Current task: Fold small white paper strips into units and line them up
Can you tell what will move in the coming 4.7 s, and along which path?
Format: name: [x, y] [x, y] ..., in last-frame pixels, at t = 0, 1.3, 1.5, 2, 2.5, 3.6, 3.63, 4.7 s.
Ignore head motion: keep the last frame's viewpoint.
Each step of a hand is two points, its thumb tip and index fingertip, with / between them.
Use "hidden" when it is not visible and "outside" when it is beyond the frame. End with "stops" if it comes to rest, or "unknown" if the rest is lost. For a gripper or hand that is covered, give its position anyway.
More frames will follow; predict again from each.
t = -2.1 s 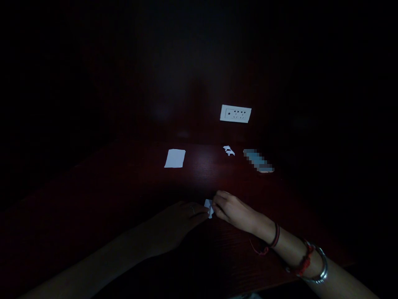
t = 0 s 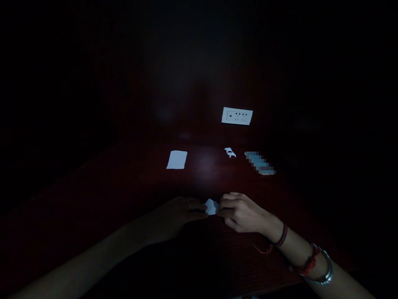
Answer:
left hand: [185, 218]/[211, 217] [188, 219]/[209, 217] [188, 218]/[209, 215] [185, 217]/[209, 216] [186, 217]/[210, 215] [188, 217]/[211, 216] [188, 217]/[210, 216] [195, 218]/[211, 215]
right hand: [223, 219]/[216, 219] [215, 208]/[209, 211] [216, 207]/[209, 210] [216, 208]/[209, 210] [221, 210]/[211, 211] [220, 209]/[215, 210] [220, 208]/[216, 210] [222, 206]/[217, 208]

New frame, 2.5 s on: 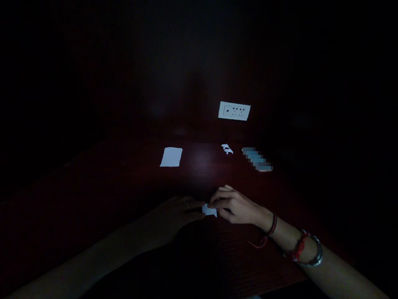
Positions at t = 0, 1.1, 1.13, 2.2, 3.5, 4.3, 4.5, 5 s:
small folded white paper unit: [210, 210] [209, 209] [209, 209] [211, 208] [211, 209] [212, 197] [210, 199] [206, 207]
left hand: [182, 218]/[208, 215] [184, 218]/[208, 216] [184, 218]/[208, 216] [192, 220]/[209, 215] [206, 219]/[210, 205] [200, 206]/[205, 187] [193, 198]/[198, 184] [190, 195]/[196, 185]
right hand: [219, 210]/[209, 211] [217, 208]/[213, 210] [218, 208]/[213, 210] [220, 206]/[214, 208] [216, 218]/[213, 206] [216, 205]/[222, 201] [218, 195]/[218, 195] [213, 205]/[203, 199]

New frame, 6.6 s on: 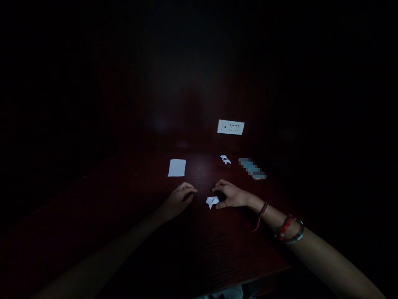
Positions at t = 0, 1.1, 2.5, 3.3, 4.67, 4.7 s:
small folded white paper unit: [212, 202] [215, 197] [228, 164] stops
right hand: [216, 208]/[210, 191] [218, 203]/[216, 193] [231, 167]/[228, 163] unknown

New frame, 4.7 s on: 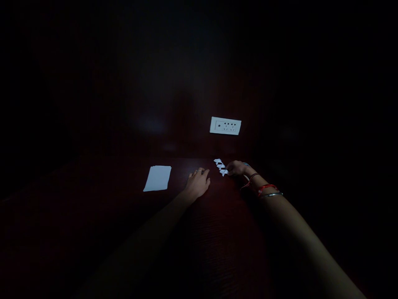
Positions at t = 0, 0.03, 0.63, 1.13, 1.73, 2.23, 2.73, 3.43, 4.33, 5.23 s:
white rectangular paper strip: hidden hidden [153, 180] [145, 181] [150, 171] [187, 221] [193, 225] [196, 232] [197, 236] [211, 240]
left hand: [209, 178]/[208, 171] [209, 177]/[208, 171] [143, 185]/[148, 175] unknown
right hand: [226, 168]/[225, 167] [226, 169]/[225, 168] [186, 183]/[183, 178] [145, 194]/[143, 190] [163, 167]/[160, 166] [211, 211]/[212, 209] [214, 228]/[205, 208] [213, 240]/[205, 220] [206, 238]/[202, 221] [203, 234]/[200, 211]

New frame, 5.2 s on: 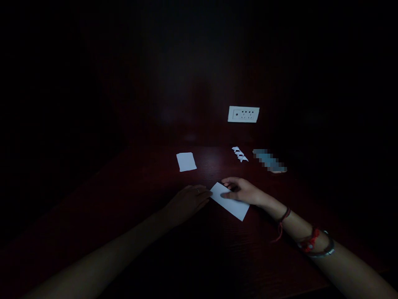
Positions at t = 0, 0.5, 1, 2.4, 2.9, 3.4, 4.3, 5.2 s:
white rectangular paper strip: [229, 201] [230, 202] [229, 201] [230, 203] [230, 207] [227, 210] stops
right hand: [224, 197]/[221, 183] [228, 191]/[225, 179] [230, 185]/[227, 177] [227, 193]/[224, 178] [229, 194]/[219, 193] [224, 201]/[219, 200] stops

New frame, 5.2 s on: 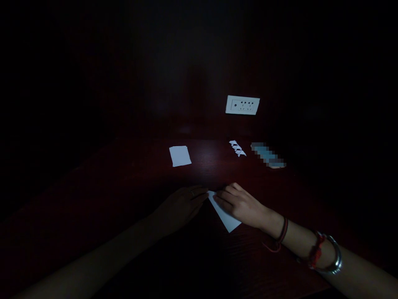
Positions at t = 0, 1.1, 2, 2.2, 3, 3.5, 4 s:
right hand: [222, 203]/[216, 201] [221, 204]/[216, 200] [221, 204]/[215, 202] [223, 204]/[213, 201] [222, 202]/[212, 194] [220, 200]/[214, 194] [233, 203]/[230, 202]

